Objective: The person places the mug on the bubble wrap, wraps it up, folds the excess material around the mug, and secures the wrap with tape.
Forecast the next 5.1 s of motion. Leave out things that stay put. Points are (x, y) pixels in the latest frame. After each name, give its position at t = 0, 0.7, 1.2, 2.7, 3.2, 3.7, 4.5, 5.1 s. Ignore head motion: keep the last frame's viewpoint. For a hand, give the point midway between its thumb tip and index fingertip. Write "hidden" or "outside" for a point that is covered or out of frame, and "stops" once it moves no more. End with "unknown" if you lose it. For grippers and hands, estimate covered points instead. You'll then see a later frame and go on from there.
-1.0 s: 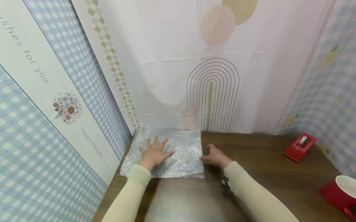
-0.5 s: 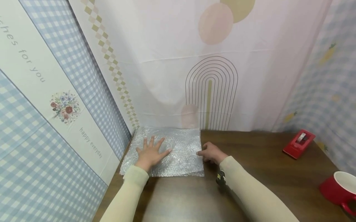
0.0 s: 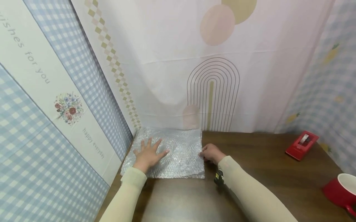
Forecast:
clear bubble wrap sheet: (166, 153) (167, 152) (168, 152) (172, 153) (182, 153) (197, 154) (218, 155) (224, 154)
left hand: (165, 144) (151, 146) (143, 145) (138, 147) unknown
right hand: (203, 155) (203, 156) (202, 149) (208, 151) (220, 151) (235, 152) (258, 155) (266, 156)

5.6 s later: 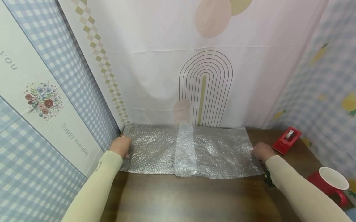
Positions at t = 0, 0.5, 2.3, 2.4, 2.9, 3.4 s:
left hand: (129, 152) (129, 152) (137, 146) (137, 146) (192, 150) (192, 152)

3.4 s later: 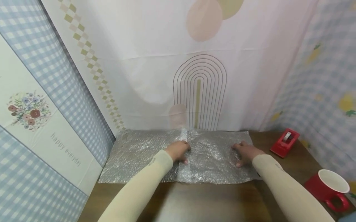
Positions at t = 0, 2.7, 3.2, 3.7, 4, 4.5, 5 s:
red mug with white interior: (326, 187) hidden hidden (313, 180) (297, 172) (261, 156) (232, 152)

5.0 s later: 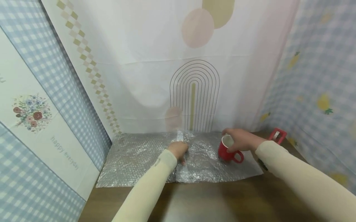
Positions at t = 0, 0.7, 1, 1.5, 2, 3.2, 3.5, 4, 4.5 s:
red mug with white interior: (228, 149) (215, 144) stops
left hand: (187, 158) (186, 159) (186, 159) (186, 159) (188, 157) (206, 143) stops
right hand: (227, 143) (213, 138) (211, 138) (213, 139) (213, 138) (212, 139) (214, 137) (244, 139) (240, 135)

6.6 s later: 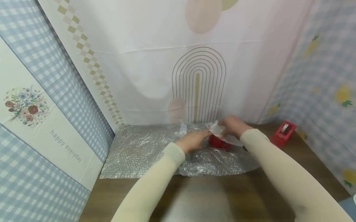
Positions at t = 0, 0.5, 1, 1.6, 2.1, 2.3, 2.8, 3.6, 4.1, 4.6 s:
clear bubble wrap sheet: (219, 151) (218, 151) (219, 152) (228, 146) stops
left hand: (207, 138) (181, 147) (189, 151) (205, 131) (214, 124) (213, 124) (215, 124) (213, 122) (219, 140) (218, 140)
right hand: (221, 130) (220, 130) (220, 130) (222, 130) (220, 128) (221, 127) (222, 124) (226, 125) (226, 125) (223, 129)

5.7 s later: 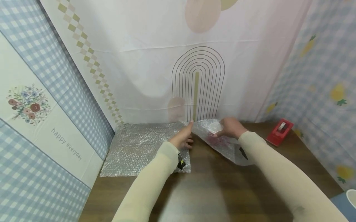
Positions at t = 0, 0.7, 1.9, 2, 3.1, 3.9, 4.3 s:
left hand: (192, 124) (202, 124) (213, 130) (210, 130) (215, 141) stops

